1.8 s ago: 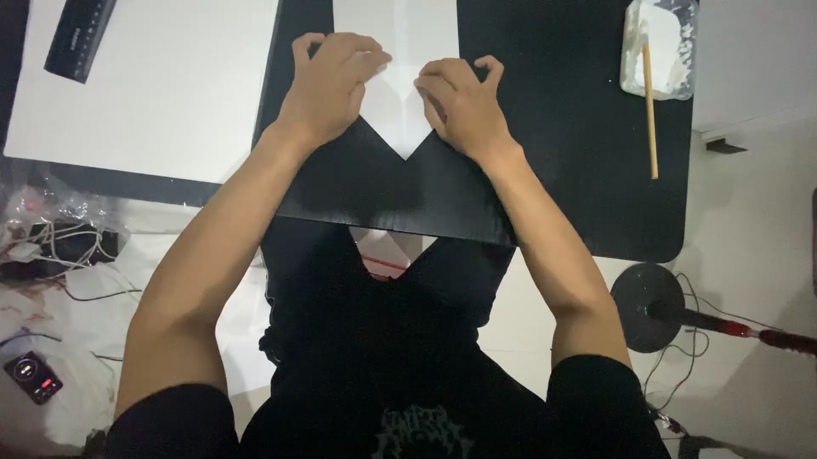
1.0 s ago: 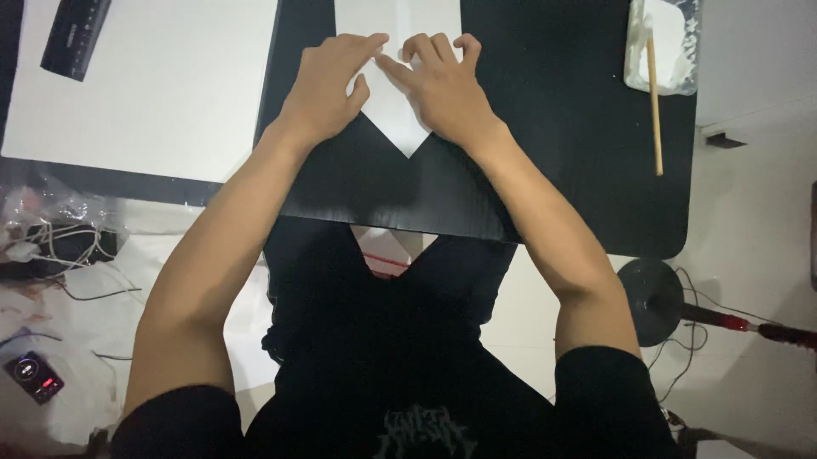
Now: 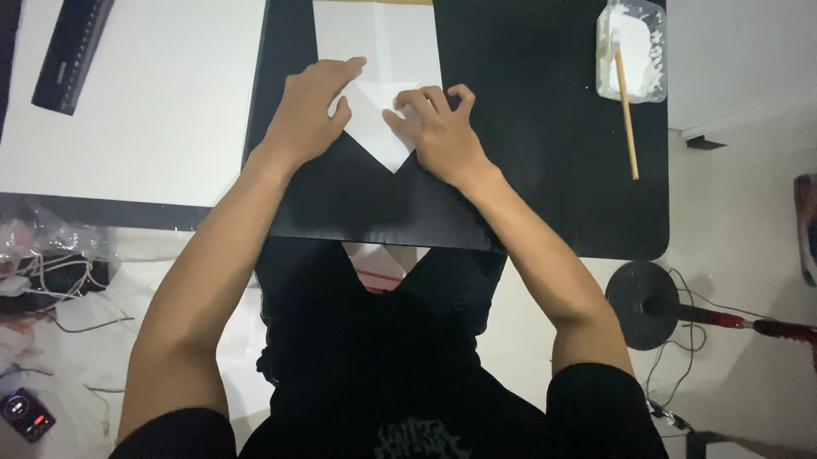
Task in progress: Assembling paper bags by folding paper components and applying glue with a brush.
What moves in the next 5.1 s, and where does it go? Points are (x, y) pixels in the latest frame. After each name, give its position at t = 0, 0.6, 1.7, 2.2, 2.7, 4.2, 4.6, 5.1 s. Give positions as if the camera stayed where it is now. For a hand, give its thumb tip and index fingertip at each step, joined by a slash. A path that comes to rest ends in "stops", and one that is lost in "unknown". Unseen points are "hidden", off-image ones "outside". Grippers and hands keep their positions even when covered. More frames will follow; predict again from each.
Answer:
left hand: (340, 107)/(362, 63) (307, 257)/(330, 214) (260, 331)/(260, 335) (258, 307)/(257, 313) (345, 312)/(337, 316) (365, 174)/(365, 133) (368, 171)/(360, 128) (363, 171)/(359, 124)
right hand: (410, 124)/(389, 112) (446, 127)/(413, 102) (433, 132)/(403, 112) (408, 137)/(385, 115) (412, 140)/(390, 131) (436, 153)/(415, 131) (437, 156)/(415, 133) (432, 172)/(403, 153)

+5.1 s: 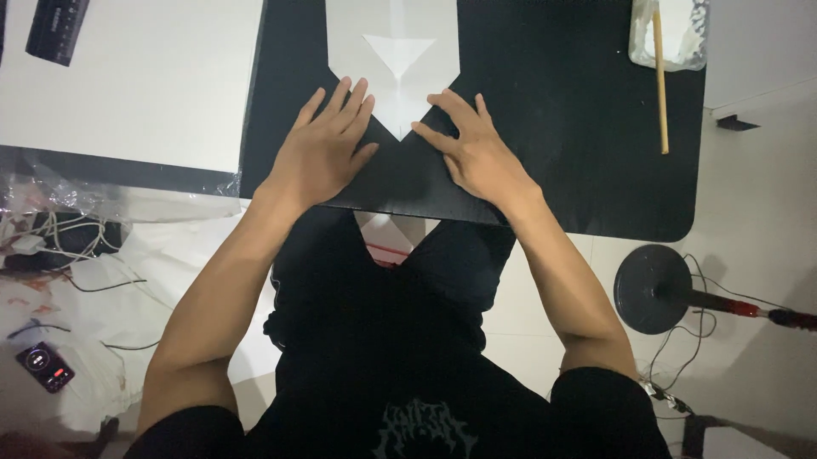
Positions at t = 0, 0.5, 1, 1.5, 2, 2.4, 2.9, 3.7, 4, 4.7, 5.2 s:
white paper bag with gold band: (393, 36) (395, 36) (394, 22) (391, 44) (398, 88) (396, 93) (394, 82) (390, 83) (399, 86) stops
left hand: (371, 147)/(368, 95) (372, 148)/(371, 99) (384, 162)/(395, 136) (389, 173)/(399, 154) (393, 188)/(393, 175) (388, 170)/(382, 160) (391, 179)/(394, 142) (387, 171)/(375, 174) (387, 182)/(391, 177) (415, 200)/(420, 197) (380, 177)/(380, 178)
right hand: (445, 149)/(414, 128) (455, 155)/(404, 137) (453, 159)/(406, 141) (427, 163)/(412, 143) (417, 196)/(420, 165) (421, 178)/(422, 159) (398, 201)/(397, 140) (423, 192)/(422, 167) (429, 181)/(428, 176) (433, 179)/(434, 175) (435, 181)/(435, 181)

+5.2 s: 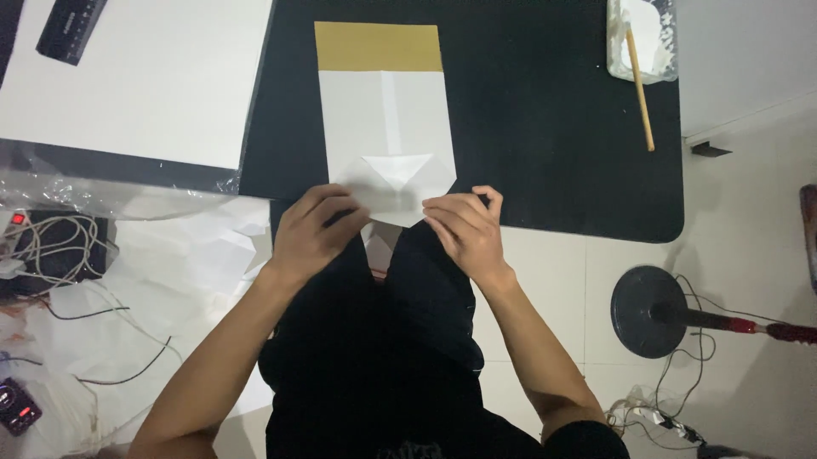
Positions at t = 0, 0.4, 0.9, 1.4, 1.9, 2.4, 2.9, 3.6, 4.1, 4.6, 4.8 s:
white paper bag with gold band: (386, 122) (406, 122) (398, 124) (399, 111) (397, 79) (397, 70) (397, 57) (395, 66) (397, 63) (398, 67) (393, 61)
left hand: (368, 211)/(368, 213) (386, 200)/(377, 199) (385, 190)/(372, 200) (374, 165)/(371, 168) (386, 141)/(403, 121) (391, 142)/(403, 122) (387, 147)/(377, 146) (383, 157)/(375, 156) (379, 149)/(371, 148) (384, 135)/(392, 136) (383, 130)/(389, 127)
right hand: (424, 212)/(424, 212) (436, 202)/(436, 202) (436, 189)/(436, 187) (434, 169)/(439, 169) (428, 146)/(428, 141) (436, 151)/(431, 148) (438, 151)/(438, 147) (438, 155)/(437, 151) (427, 150)/(428, 150) (427, 148)/(427, 144) (408, 164)/(406, 152)

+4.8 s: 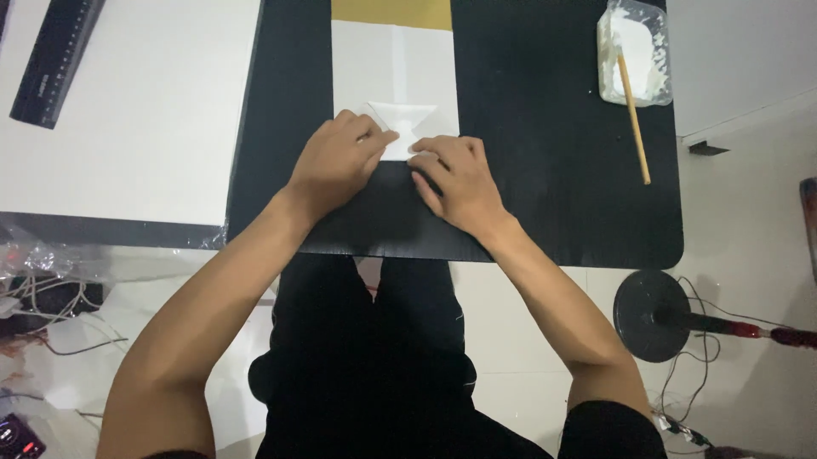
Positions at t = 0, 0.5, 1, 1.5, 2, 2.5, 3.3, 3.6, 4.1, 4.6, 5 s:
wooden glue brush: (632, 110) (632, 110) (632, 110) (632, 110) (632, 110) (632, 110) (632, 110) (665, 80) (736, 80) (764, 101) (728, 115)
left hand: (385, 140)/(391, 137) (383, 143)/(393, 128) (380, 143)/(393, 125) (377, 144)/(391, 128) (402, 179)/(397, 158) (405, 176)/(395, 157) (371, 154)/(368, 148) (366, 159)/(372, 156) (371, 160)/(374, 160) stops
right hand: (411, 173)/(409, 161) (404, 189)/(402, 171) (407, 189)/(405, 166) (407, 184)/(408, 158) (412, 186)/(414, 164) (423, 180)/(423, 161) (580, 143)/(633, 132) (652, 90)/(683, 73) (729, 69)/(719, 58) (771, 100)/(759, 90) (716, 105)/(711, 96)

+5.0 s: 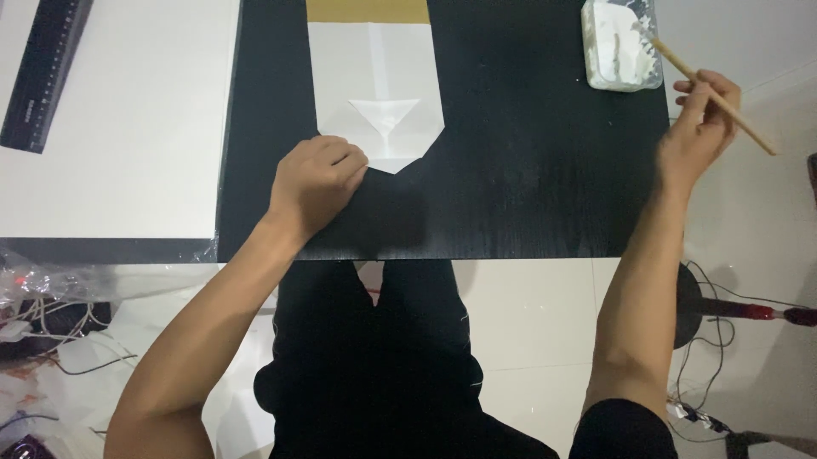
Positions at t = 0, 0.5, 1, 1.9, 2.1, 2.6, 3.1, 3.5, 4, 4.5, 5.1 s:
wooden glue brush: (709, 91) (679, 86) (688, 87) (704, 106) (702, 117) (617, 142) (538, 167) (534, 176) (532, 181) (531, 182) (522, 186)
left hand: (351, 154)/(356, 163) (355, 157)/(358, 162) (356, 154)/(358, 160) (360, 157)/(361, 160) (360, 154)/(361, 158) (361, 159)/(362, 156) (371, 153)/(362, 161) (373, 155)/(360, 161) stops
right hand: (701, 83)/(695, 73) (676, 83)/(672, 71) (688, 82)/(683, 71) (726, 112)/(703, 100) (724, 132)/(703, 111) (635, 143)/(635, 135) (567, 164)/(561, 160) (561, 170)/(552, 165) (561, 175)/(551, 170) (556, 173)/(548, 169) (547, 178)/(542, 174)

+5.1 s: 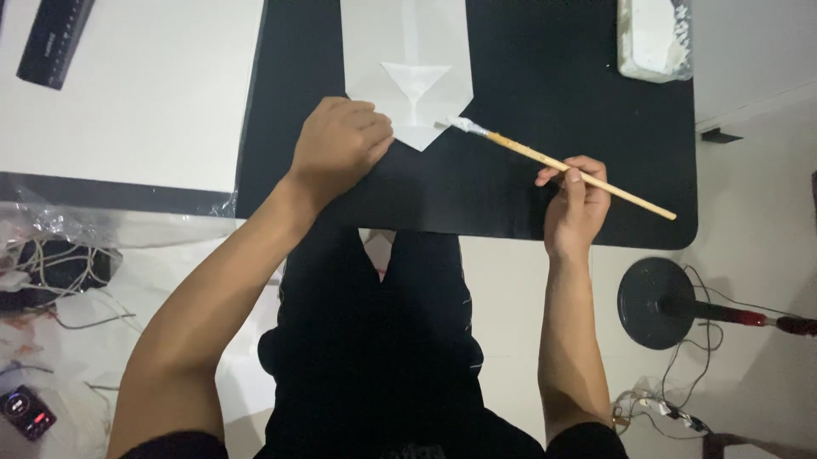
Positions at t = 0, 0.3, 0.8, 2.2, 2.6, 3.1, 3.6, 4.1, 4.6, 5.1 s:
white paper bag with gold band: (407, 52) (408, 70) (410, 75) (411, 80) (406, 49) (407, 50) stops
wooden glue brush: (562, 167) (557, 167) (551, 176) (551, 178) (565, 167) (596, 144) (600, 127) (598, 125) (599, 122) (600, 111)
right hand: (573, 166)/(568, 162) (567, 166)/(564, 162) (554, 176)/(553, 168) (549, 177)/(549, 170) (573, 166)/(569, 162) (602, 140)/(594, 133) (600, 122)/(590, 114) (592, 121)/(586, 111) (582, 118)/(586, 111) (580, 104)/(573, 101)

